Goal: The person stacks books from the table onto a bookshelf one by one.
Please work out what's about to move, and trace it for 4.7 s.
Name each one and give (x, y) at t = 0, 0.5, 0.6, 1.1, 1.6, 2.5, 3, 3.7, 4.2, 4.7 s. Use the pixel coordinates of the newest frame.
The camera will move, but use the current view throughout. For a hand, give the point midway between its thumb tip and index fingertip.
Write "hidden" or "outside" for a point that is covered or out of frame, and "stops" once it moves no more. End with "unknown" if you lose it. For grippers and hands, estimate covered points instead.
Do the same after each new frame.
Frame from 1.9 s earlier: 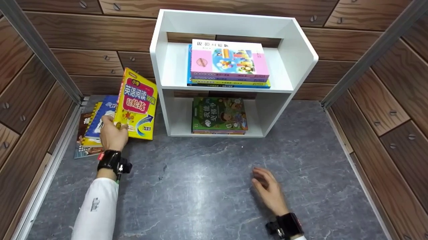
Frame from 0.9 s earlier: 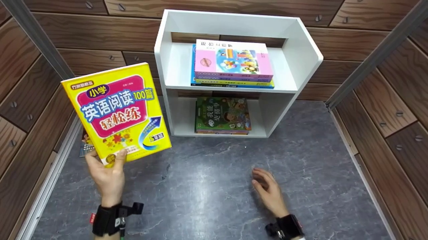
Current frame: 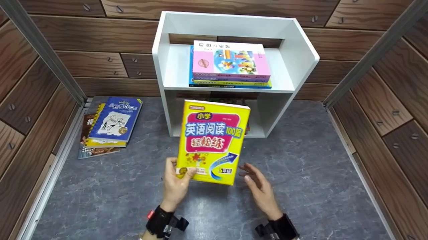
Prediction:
large yellow workbook with pink title panel: (212, 141) (226, 152) (226, 152) (230, 149) (225, 166) (229, 162) (230, 152) (232, 149) (237, 136) (242, 103)
left hand: (197, 167) (213, 174) (215, 174) (210, 165) (201, 157) (205, 160) (206, 158) (208, 155) (212, 151) (213, 121)
right hand: (250, 171) (248, 172) (250, 171) (261, 168) (261, 172) (268, 161) (268, 162) (265, 166) (274, 152) (286, 124)

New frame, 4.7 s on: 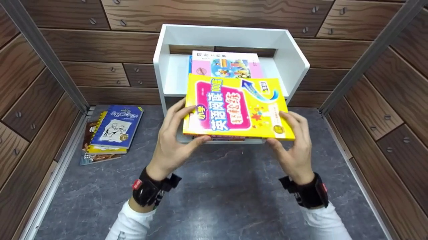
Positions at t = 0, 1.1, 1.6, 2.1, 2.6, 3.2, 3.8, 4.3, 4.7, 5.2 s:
large yellow workbook with pink title panel: (237, 107) (228, 70) (227, 61) stops
left hand: (210, 125) (208, 85) (206, 75) (205, 75) (205, 74) (200, 76) (198, 95) (183, 122) (146, 133) (135, 142)
right hand: (280, 127) (264, 87) (261, 77) (261, 76) (262, 76) (267, 78) (271, 91) (268, 117) (261, 145) (264, 155)

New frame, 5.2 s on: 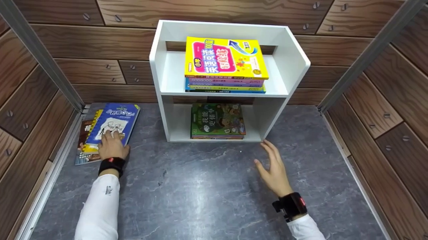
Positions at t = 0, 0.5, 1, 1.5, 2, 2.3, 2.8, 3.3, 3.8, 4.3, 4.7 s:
blue cartoon diary book: (114, 124) (116, 126) (115, 112) (115, 114) (124, 132) (144, 144) (185, 143) (215, 145) (224, 150) (225, 150) (221, 153)
left hand: (132, 141) (131, 140) (125, 129) (124, 132) (131, 155) (147, 164) (182, 166) (212, 162) (227, 169) (233, 174) (214, 151)
right hand: (263, 154) (263, 156) (263, 157) (262, 158) (259, 160) (255, 160) (240, 162) (235, 155) (239, 151) (242, 151) (243, 153)

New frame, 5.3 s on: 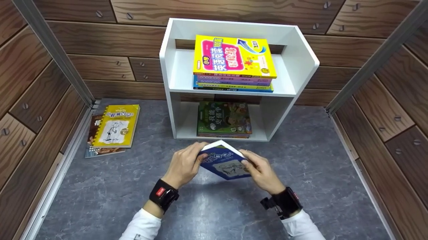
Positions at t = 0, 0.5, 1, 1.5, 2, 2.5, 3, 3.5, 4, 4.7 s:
blue cartoon diary book: (224, 161) (225, 153) (222, 142) (225, 144) (228, 137) (226, 131) (226, 125) (226, 123) (225, 120) (225, 118)
left hand: (214, 151) (206, 145) (200, 141) (207, 146) (215, 145) (214, 139) (213, 134) (212, 133) (213, 130) (211, 129)
right hand: (245, 158) (261, 147) (260, 149) (250, 152) (252, 148) (250, 141) (250, 136) (251, 135) (250, 132) (251, 130)

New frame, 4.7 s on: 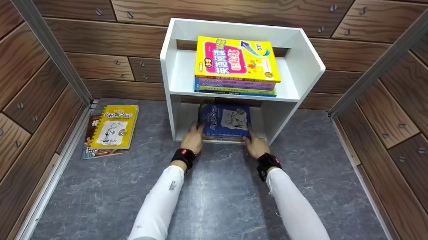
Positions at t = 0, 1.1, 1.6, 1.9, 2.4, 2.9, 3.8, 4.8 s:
yellow cartoon diary book: (114, 127) (114, 127) (114, 127) (114, 127) (114, 127) (114, 126) (116, 126) (136, 129)
left hand: (211, 131) (211, 130) (211, 134) (205, 141) (167, 134) (136, 143) (129, 139) (132, 151)
right hand: (252, 133) (253, 134) (256, 137) (256, 144) (262, 157) (264, 165) (261, 167) (259, 169)

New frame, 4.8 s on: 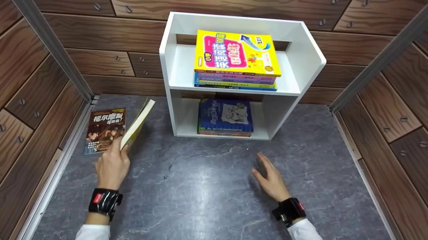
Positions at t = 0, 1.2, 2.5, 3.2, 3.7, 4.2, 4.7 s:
yellow cartoon diary book: (137, 125) (208, 143) (231, 159) (228, 168) (224, 178) (223, 167) (222, 151)
left hand: (133, 146) (196, 161) (238, 184) (217, 158) (216, 169) (207, 161) (204, 148)
right hand: (260, 163) (236, 167) (242, 159) (245, 166) (240, 173) (256, 165) (258, 158)

